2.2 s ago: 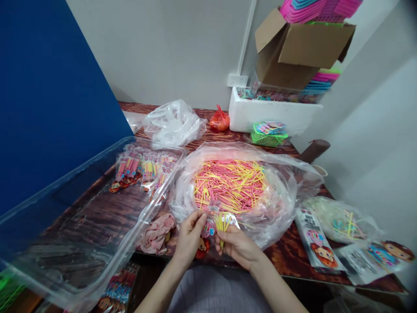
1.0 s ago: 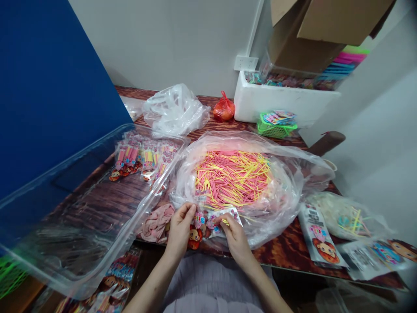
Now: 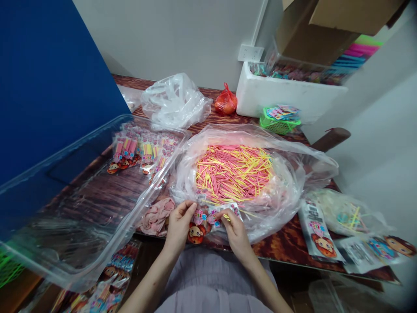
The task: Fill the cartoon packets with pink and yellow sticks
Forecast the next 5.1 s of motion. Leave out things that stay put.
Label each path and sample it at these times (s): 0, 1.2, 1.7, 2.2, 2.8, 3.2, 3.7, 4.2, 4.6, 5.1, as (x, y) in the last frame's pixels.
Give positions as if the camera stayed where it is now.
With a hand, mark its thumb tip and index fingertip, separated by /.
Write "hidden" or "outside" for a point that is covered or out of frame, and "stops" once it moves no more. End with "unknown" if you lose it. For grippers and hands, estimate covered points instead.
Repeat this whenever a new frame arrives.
cartoon girl packet: (197, 224) (197, 225) (190, 225) (189, 227) (186, 229) (202, 231) (203, 231) (187, 225) (177, 222) (181, 200)
bunch of yellow sticks: (227, 217) (226, 218) (242, 192) (242, 187) (243, 182) (238, 187) (221, 206) (194, 211) (181, 210) (185, 187)
left hand: (197, 205)/(196, 208) (196, 206)/(196, 209) (190, 203)/(190, 206) (190, 205)/(190, 209) (188, 210)/(190, 214) (207, 216)/(210, 222) (208, 218)/(213, 212) (185, 213)/(189, 207) (175, 210)/(178, 205) (180, 188)/(182, 184)
right hand: (223, 216)/(217, 220) (223, 216)/(217, 220) (237, 195)/(234, 199) (233, 194)/(227, 193) (238, 186)/(237, 188) (238, 183)/(237, 181) (222, 202)/(217, 191) (224, 192)/(219, 193) (202, 194)/(200, 191) (224, 181)/(221, 184)

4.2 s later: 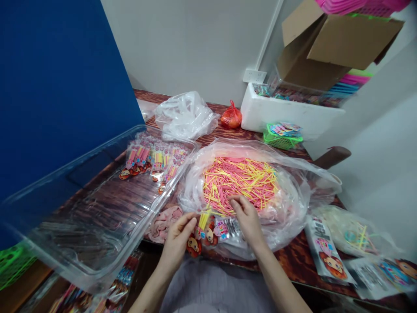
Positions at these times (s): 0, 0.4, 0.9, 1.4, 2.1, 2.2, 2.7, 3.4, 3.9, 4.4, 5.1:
cartoon girl packet: (198, 233) (189, 229) (192, 208) (195, 190) (195, 190) (195, 191) (193, 190) (192, 194) stops
bunch of yellow sticks: (205, 219) (192, 217) (196, 196) (196, 182) (198, 182) (197, 183) (193, 180) (192, 184) stops
cartoon girl packet: (222, 230) (222, 230) (222, 230) (222, 230) (222, 230) (222, 230) (222, 230) (222, 230) (222, 230) (228, 232) (213, 228)
bunch of pink sticks: hidden hidden hidden hidden (241, 209) (240, 219) (242, 222) (246, 204) (251, 207) (257, 211) (252, 216)
left hand: (196, 221)/(199, 216) (186, 218)/(188, 213) (191, 196)/(192, 193) (195, 187)/(188, 177) (210, 195)/(210, 184) (197, 191)/(193, 181) (188, 188)/(188, 185) (207, 212)/(210, 208) (228, 228)/(226, 224) (217, 214)/(221, 212) (210, 206)/(207, 210)
right hand: (232, 202)/(228, 203) (210, 204)/(207, 201) (231, 192)/(228, 195) (249, 191)/(250, 196) (235, 214)/(233, 217) (237, 218)/(234, 223) (238, 223)/(233, 225) (244, 202)/(241, 207) (246, 206)/(241, 205) (249, 211)/(242, 209) (244, 216)/(238, 214)

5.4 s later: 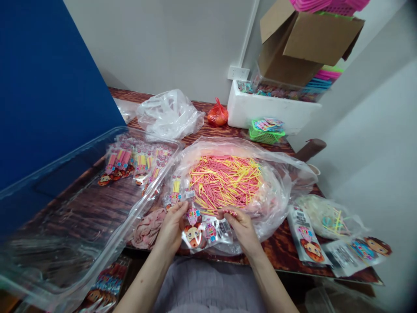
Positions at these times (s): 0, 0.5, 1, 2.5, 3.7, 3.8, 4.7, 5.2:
cartoon girl packet: (192, 223) (188, 235) (181, 235) (193, 243) (199, 232) (198, 233) (174, 196) (174, 196)
bunch of pink sticks: (231, 213) (231, 215) hidden (218, 196) (203, 220) (203, 222) (176, 184) (176, 184)
left hand: (190, 203)/(188, 204) (194, 211)/(191, 216) (185, 211)/(185, 213) (200, 223)/(202, 224) (201, 220)/(204, 218) (201, 219)/(204, 218) (191, 216)/(195, 207) (199, 232)/(205, 228)
right hand: (225, 214)/(220, 212) (224, 215)/(219, 214) (218, 207)/(216, 212) (217, 190)/(213, 191) (212, 205)/(208, 204) (206, 209)/(202, 213) (209, 209)/(207, 209) (207, 202)/(206, 200)

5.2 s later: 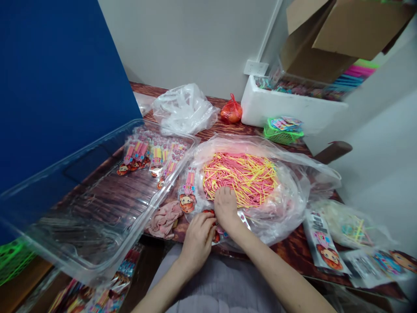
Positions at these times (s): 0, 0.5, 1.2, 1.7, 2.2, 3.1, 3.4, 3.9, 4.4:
cartoon girl packet: (223, 229) (223, 229) (223, 229) (223, 229) (223, 229) (231, 224) (226, 222) (224, 223) (218, 222)
bunch of yellow sticks: hidden hidden (252, 176) (231, 215) (242, 223) (250, 221) (247, 223) stops
left hand: (214, 226)/(220, 223) (214, 225)/(219, 224) (222, 203)/(225, 197) (228, 200)/(232, 201) (227, 224)/(229, 224) (223, 212)/(228, 211) (221, 210)/(223, 212) (219, 209)/(223, 210) (216, 208)/(220, 209)
right hand: (221, 198)/(220, 196) (221, 198)/(219, 197) (247, 182)/(247, 189) (225, 216)/(224, 217) (236, 221)/(231, 224) (243, 220)/(236, 221) (240, 221)/(234, 223) stops

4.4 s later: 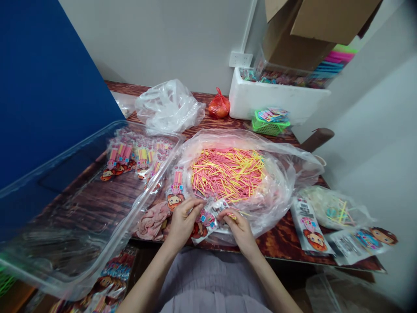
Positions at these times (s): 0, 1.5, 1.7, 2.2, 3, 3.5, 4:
cartoon girl packet: (202, 220) (197, 225) (186, 213) (179, 189) stops
bunch of yellow sticks: (233, 217) (200, 215) (188, 199) (178, 177) stops
bunch of pink and yellow sticks: hidden hidden hidden hidden (235, 180) (227, 190) (228, 189)
left hand: (202, 205)/(207, 206) (203, 219)/(204, 210) (191, 205)/(192, 203) (180, 180)/(178, 174) (201, 193)/(203, 185) (221, 173)/(219, 165) (220, 184)/(222, 178)
right hand: (225, 216)/(220, 218) (205, 212)/(194, 212) (214, 203)/(209, 195) (225, 192)/(222, 189) (230, 181)/(233, 186) (221, 191)/(225, 196) (224, 194)/(226, 196)

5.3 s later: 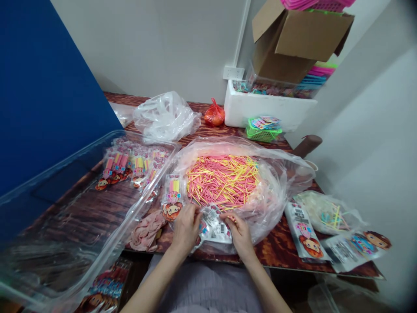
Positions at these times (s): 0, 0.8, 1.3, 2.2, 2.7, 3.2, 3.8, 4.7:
cartoon girl packet: (203, 226) (199, 230) (198, 227) (196, 232) (198, 230) (188, 212) (174, 194) (173, 195)
bunch of pink and yellow sticks: (232, 218) (219, 201) (204, 212) (202, 220) (203, 216) (189, 200) (174, 183) (173, 183)
left hand: (199, 213)/(202, 213) (205, 214)/(209, 214) (202, 211)/(204, 209) (206, 224)/(206, 231) (207, 222)/(209, 223) (193, 206)/(195, 200) (173, 192)/(165, 180) (173, 199)/(169, 187)
right hand: (226, 217)/(221, 218) (222, 192)/(220, 193) (212, 207)/(211, 203) (226, 186)/(227, 191) (219, 201)/(219, 194) (217, 196)/(212, 190) (240, 174)/(237, 173) (235, 175)/(232, 174)

